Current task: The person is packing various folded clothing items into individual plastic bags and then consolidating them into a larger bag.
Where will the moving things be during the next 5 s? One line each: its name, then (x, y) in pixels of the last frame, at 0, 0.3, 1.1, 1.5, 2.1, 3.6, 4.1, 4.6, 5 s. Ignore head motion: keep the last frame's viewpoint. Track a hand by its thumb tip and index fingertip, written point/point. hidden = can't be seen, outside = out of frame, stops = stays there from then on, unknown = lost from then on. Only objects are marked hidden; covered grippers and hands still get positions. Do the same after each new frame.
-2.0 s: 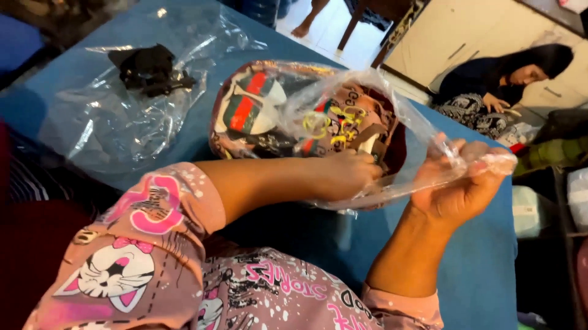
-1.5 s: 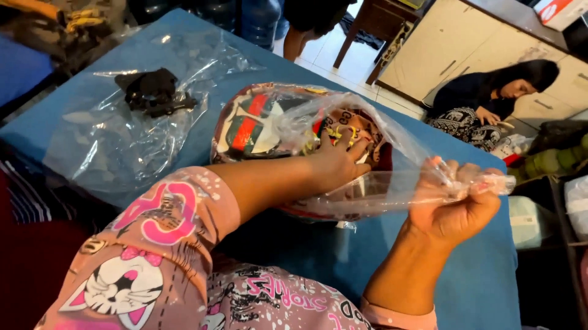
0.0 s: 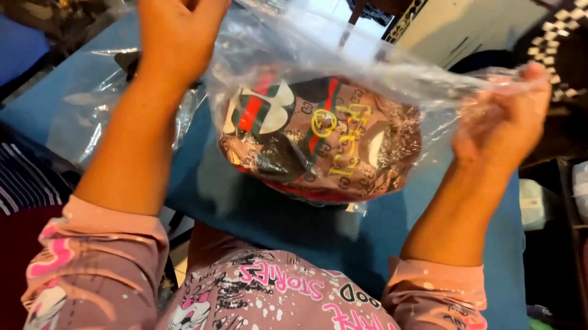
large clear plastic bag of folded clothes: (323, 115) (317, 133) (320, 131) (316, 133) (311, 130) (308, 136) (310, 136) (310, 136) (307, 133)
left hand: outside/(206, 14) (335, 81)/(340, 84) (327, 101)/(322, 83) (315, 107)/(324, 81) (341, 99)/(335, 102) (317, 151)/(303, 129) (306, 133)/(300, 130) (310, 128)/(302, 124) (333, 153)/(322, 138)
right hand: (491, 96)/(525, 66) (351, 105)/(340, 78) (336, 174)/(333, 143) (349, 97)/(354, 98) (356, 130)/(343, 122) (321, 136)/(327, 144) (303, 146)/(307, 132) (335, 157)/(350, 140) (335, 151)/(351, 164)

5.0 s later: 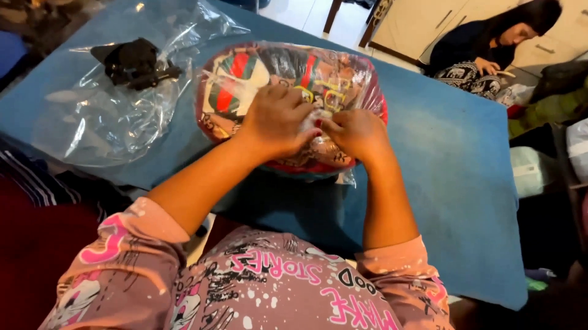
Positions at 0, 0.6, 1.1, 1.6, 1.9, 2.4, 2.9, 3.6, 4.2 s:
large clear plastic bag of folded clothes: (292, 108) (292, 107) (285, 109) (296, 108) (299, 112) (308, 110) (308, 108) (300, 114) (296, 113)
left hand: (318, 124)/(307, 111) (319, 122)/(300, 112) (315, 110)/(305, 111) (292, 129)/(285, 107) (287, 116)/(272, 121) (299, 116)/(292, 114) (301, 110)/(293, 75) (293, 102)/(289, 60) (193, 70)/(187, 41)
right hand: (322, 125)/(339, 138) (327, 113)/(340, 117) (330, 115)/(338, 105) (301, 134)/(313, 133) (300, 128)/(317, 133) (311, 141)/(316, 106) (303, 121)/(308, 89) (346, 100)/(369, 65) (444, 91)/(429, 77)

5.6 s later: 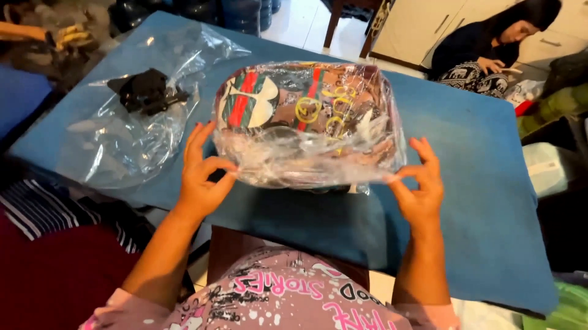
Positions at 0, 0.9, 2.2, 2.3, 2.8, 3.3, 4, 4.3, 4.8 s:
large clear plastic bag of folded clothes: (310, 128) (307, 122) (313, 130) (311, 125) (305, 124) (298, 118) (305, 121) (309, 119) (312, 118)
left hand: (237, 169)/(235, 166) (206, 130)/(211, 131) (254, 100)/(238, 68) (251, 85)/(241, 73) (216, 83)/(221, 81) (224, 135)/(216, 116) (220, 142)/(227, 131) (229, 151)/(222, 135) (223, 152)/(218, 135)
right hand: (383, 177)/(393, 178) (376, 147)/(388, 137) (386, 73)/(386, 82) (381, 74)/(381, 78) (405, 70)/(406, 61) (236, 184)/(234, 164) (234, 152)/(241, 142) (229, 182)/(245, 151) (242, 153)/(244, 140)

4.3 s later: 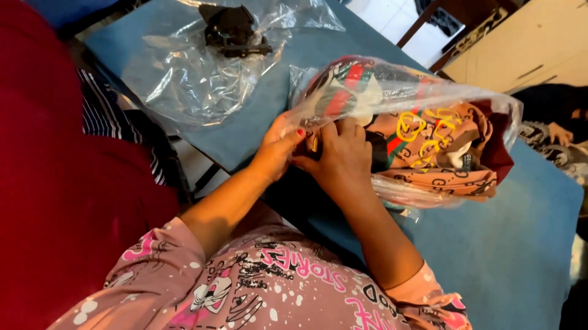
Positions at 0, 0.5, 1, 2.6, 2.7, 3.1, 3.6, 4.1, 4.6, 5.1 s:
stack of folded brown Gucci-print and maroon shirts: (401, 136) (408, 129) (445, 135) (565, 263) outside (505, 243) (495, 246) (495, 239) (510, 229) (488, 237)
left hand: (303, 131)/(299, 111) (296, 130)/(296, 109) (306, 102)/(308, 99) (444, 191)/(426, 192) (442, 197)/(428, 201) (441, 201)/(431, 192) (443, 211)/(440, 200) (420, 225)/(414, 218) (427, 249)/(449, 231) (428, 270)/(443, 240)
right hand: (295, 164)/(326, 140) (319, 140)/(329, 128) (435, 141)/(433, 108) unknown

